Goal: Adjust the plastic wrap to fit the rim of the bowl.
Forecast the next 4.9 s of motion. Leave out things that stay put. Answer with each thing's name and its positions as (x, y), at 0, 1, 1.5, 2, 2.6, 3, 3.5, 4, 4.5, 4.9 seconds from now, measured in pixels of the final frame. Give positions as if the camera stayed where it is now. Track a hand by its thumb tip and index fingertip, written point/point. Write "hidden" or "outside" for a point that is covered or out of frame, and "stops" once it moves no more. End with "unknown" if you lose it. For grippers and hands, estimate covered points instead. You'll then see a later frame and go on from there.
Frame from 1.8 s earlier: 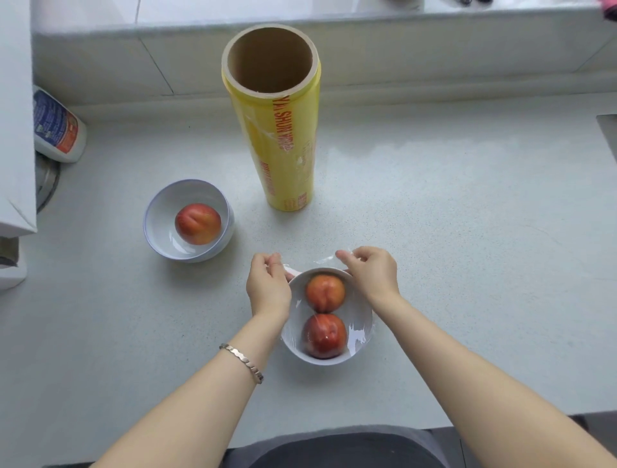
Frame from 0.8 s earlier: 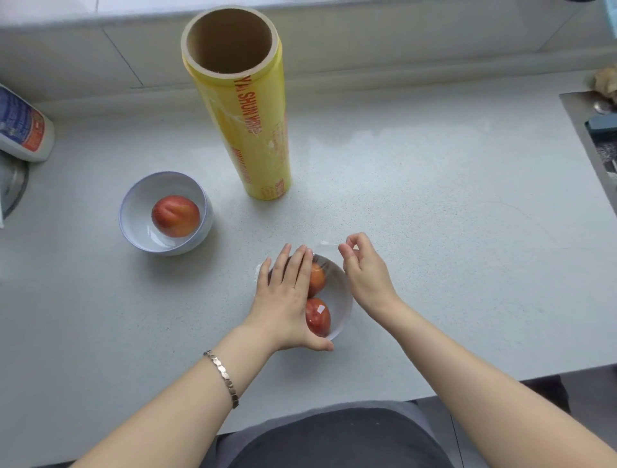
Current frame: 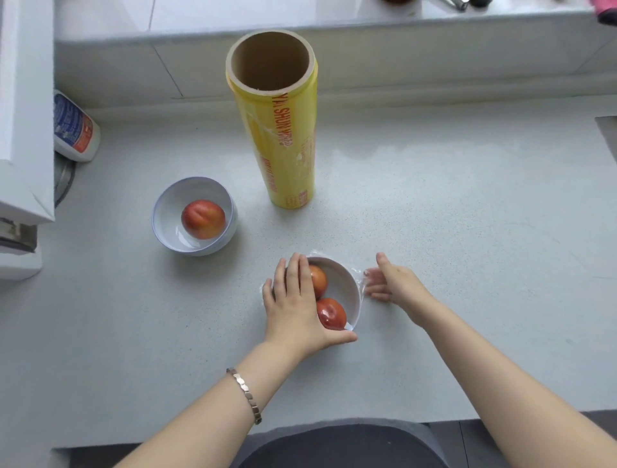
white bowl with two nectarines: (318, 299) (314, 303) (306, 293) (309, 293) (312, 295) (309, 294) (310, 296) (313, 295) (313, 292) (310, 300)
left hand: (356, 329)/(297, 250) (341, 343)/(318, 246) (349, 317)/(286, 243) (333, 339)/(324, 244) (339, 337)/(317, 243) (354, 318)/(290, 247) (318, 351)/(325, 247) (328, 343)/(321, 243) (350, 327)/(299, 243) (339, 343)/(305, 248)
right hand: (375, 252)/(362, 276) (373, 255)/(371, 263) (356, 266)/(339, 284) (361, 266)/(356, 273) (373, 267)/(368, 276) (363, 264)/(353, 277) (357, 271)/(351, 283) (375, 261)/(372, 269) (383, 252)/(377, 264) (348, 274)/(332, 287)

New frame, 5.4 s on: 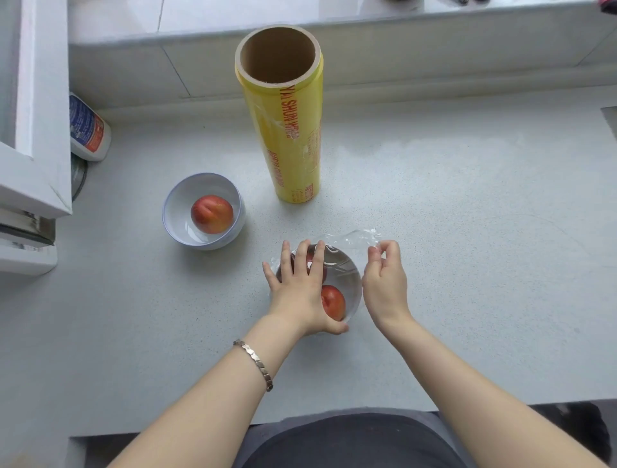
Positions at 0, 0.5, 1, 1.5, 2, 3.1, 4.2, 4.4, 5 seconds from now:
white bowl with two nectarines: (318, 289) (317, 285) (312, 283) (315, 284) (306, 304) (291, 358) (299, 360) (295, 348) (295, 345)
clear plastic wrap sheet: (327, 280) (324, 282) (321, 280) (318, 281) (308, 300) (298, 349) (306, 352) (301, 344) (295, 345)
left hand: (348, 325)/(318, 238) (355, 313)/(304, 236) (346, 317)/(302, 236) (323, 266)/(289, 237) (285, 250)/(292, 275) (288, 331)/(284, 305) (294, 356)/(296, 303) (290, 342)/(286, 303) (278, 334)/(276, 292)
right hand: (371, 245)/(370, 256) (370, 247)/(366, 267) (368, 267)/(366, 275) (368, 273)/(363, 279) (343, 287)/(335, 279) (313, 278)/(321, 290) (298, 290)/(316, 304) (336, 270)/(340, 274) (311, 364)/(296, 302)

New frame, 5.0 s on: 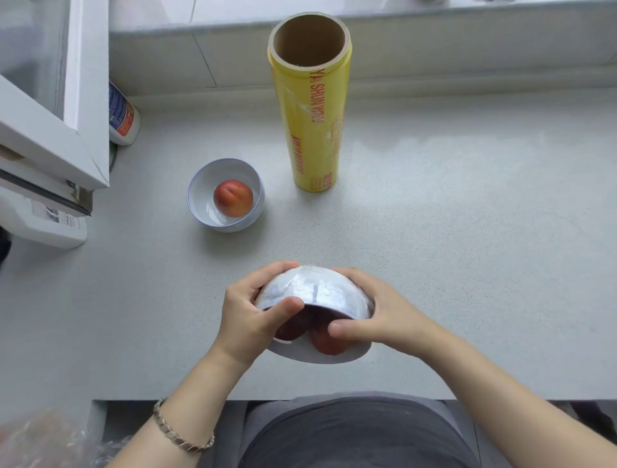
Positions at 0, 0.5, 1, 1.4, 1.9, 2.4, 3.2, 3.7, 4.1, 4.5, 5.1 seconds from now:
white bowl with two nectarines: (314, 315) (335, 330) (328, 324) (325, 331) (323, 337) (328, 343) (341, 332) (329, 325) (343, 321) (339, 317) (328, 320)
clear plastic wrap sheet: (314, 315) (336, 327) (329, 322) (328, 325) (328, 330) (331, 336) (343, 326) (329, 324) (343, 320) (340, 315) (330, 318)
left hand: (302, 297)/(297, 266) (329, 292)/(335, 261) (333, 302)/(323, 275) (335, 320)/(324, 281) (336, 330)/(326, 291) (345, 343)/(334, 297) (345, 337)/(340, 287) (327, 315)/(320, 274) (330, 286)/(337, 267) (351, 311)/(330, 271) (341, 319)/(321, 275)
right hand: (330, 331)/(315, 278) (350, 319)/(336, 296) (333, 279)/(334, 275) (352, 257)/(358, 270) (352, 295)/(353, 307) (341, 261)/(360, 289) (372, 284)/(372, 285) (335, 337)/(319, 280) (355, 303)/(334, 282) (351, 269)/(354, 270) (351, 304)/(357, 311)

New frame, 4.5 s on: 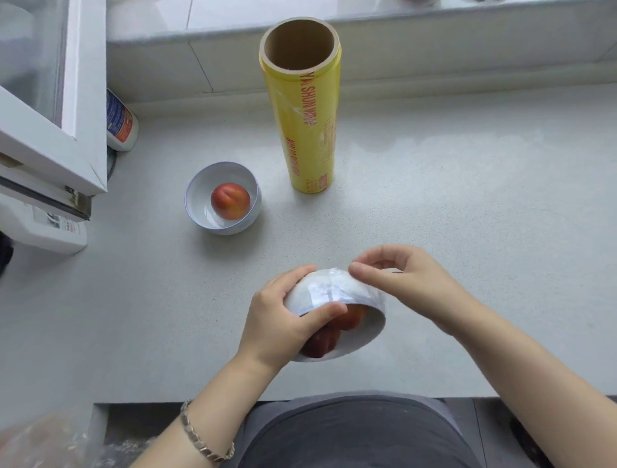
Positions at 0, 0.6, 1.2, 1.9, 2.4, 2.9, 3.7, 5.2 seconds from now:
white bowl with two nectarines: (333, 315) (322, 318) (325, 338) (325, 344) (335, 333) (331, 322) (339, 316) (348, 336)
clear plastic wrap sheet: (334, 313) (324, 316) (327, 335) (326, 341) (336, 330) (331, 321) (340, 314) (348, 333)
left hand: (344, 308)/(323, 270) (334, 316)/(315, 274) (331, 311)/(320, 287) (329, 304)/(329, 298) (323, 290)/(330, 286) (324, 286)/(324, 274) (311, 264)/(324, 279) (350, 316)/(336, 281)
right hand: (343, 267)/(347, 268) (345, 302)/(351, 309) (340, 300)/(344, 307) (350, 305)/(358, 312) (345, 271)/(352, 286) (352, 262)/(325, 259) (361, 288)/(345, 272) (333, 274)/(353, 285)

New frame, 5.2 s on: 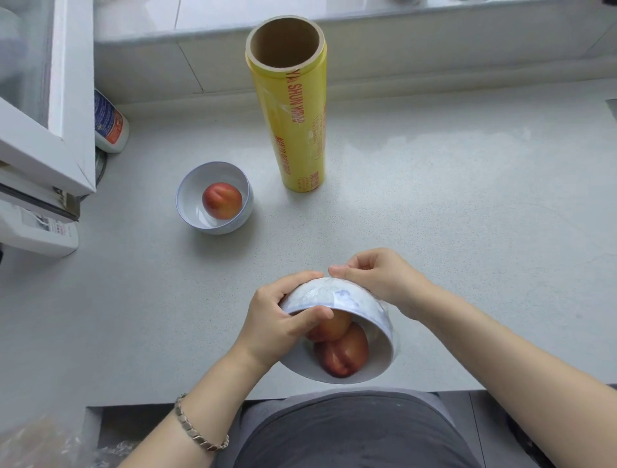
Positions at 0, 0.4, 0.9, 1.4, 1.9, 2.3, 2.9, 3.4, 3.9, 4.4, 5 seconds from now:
white bowl with two nectarines: (337, 330) (331, 317) (322, 298) (333, 314) (326, 321) (327, 337) (332, 339) (330, 328) (317, 323) (326, 305) (330, 328)
clear plastic wrap sheet: (338, 327) (332, 315) (323, 296) (333, 312) (327, 319) (330, 333) (334, 333) (332, 327) (317, 322) (326, 304) (331, 326)
left hand: (338, 309)/(327, 277) (326, 295)/(316, 268) (277, 245)/(299, 264) (319, 263)/(326, 270) (326, 302)/(320, 280) (337, 323)/(333, 295) (338, 332)/(331, 293) (341, 335)/(332, 278) (326, 311)/(309, 274) (295, 262)/(299, 267) (324, 285)/(321, 275)
right hand: (324, 270)/(343, 280) (336, 286)/(326, 264) (352, 298)/(335, 273) (361, 290)/(345, 271) (341, 289)/(351, 298) (344, 289)/(352, 302) (335, 265)/(347, 284) (327, 286)/(345, 292) (309, 310)/(292, 275) (347, 291)/(333, 271) (339, 282)/(336, 278)

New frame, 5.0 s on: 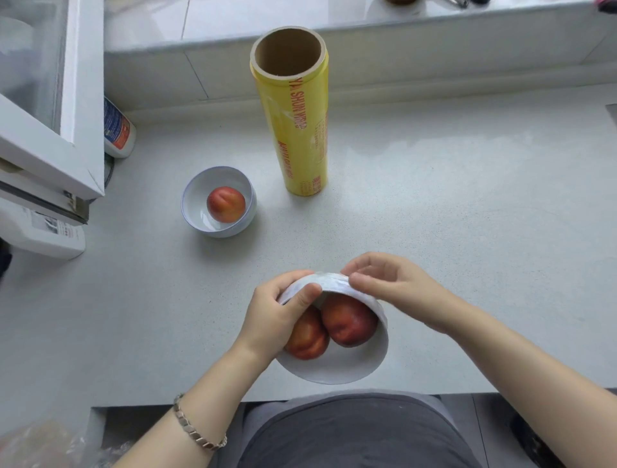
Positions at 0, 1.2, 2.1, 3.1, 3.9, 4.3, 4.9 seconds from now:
white bowl with two nectarines: (332, 328) (330, 334) (327, 323) (342, 317) (329, 325) (334, 335) (340, 334)
clear plastic wrap sheet: (333, 326) (332, 330) (328, 321) (342, 316) (330, 323) (336, 331) (341, 331)
left hand: (325, 285)/(322, 276) (334, 307)/(328, 282) (331, 314)/(319, 276) (330, 284)/(336, 268) (324, 303)/(317, 279) (338, 314)/(334, 290) (337, 314)/(334, 286)
right hand: (340, 283)/(338, 279) (324, 266)/(350, 280) (365, 235)/(362, 245) (351, 292)/(337, 279) (350, 284)/(355, 297) (343, 285)/(359, 300) (327, 258)/(345, 275)

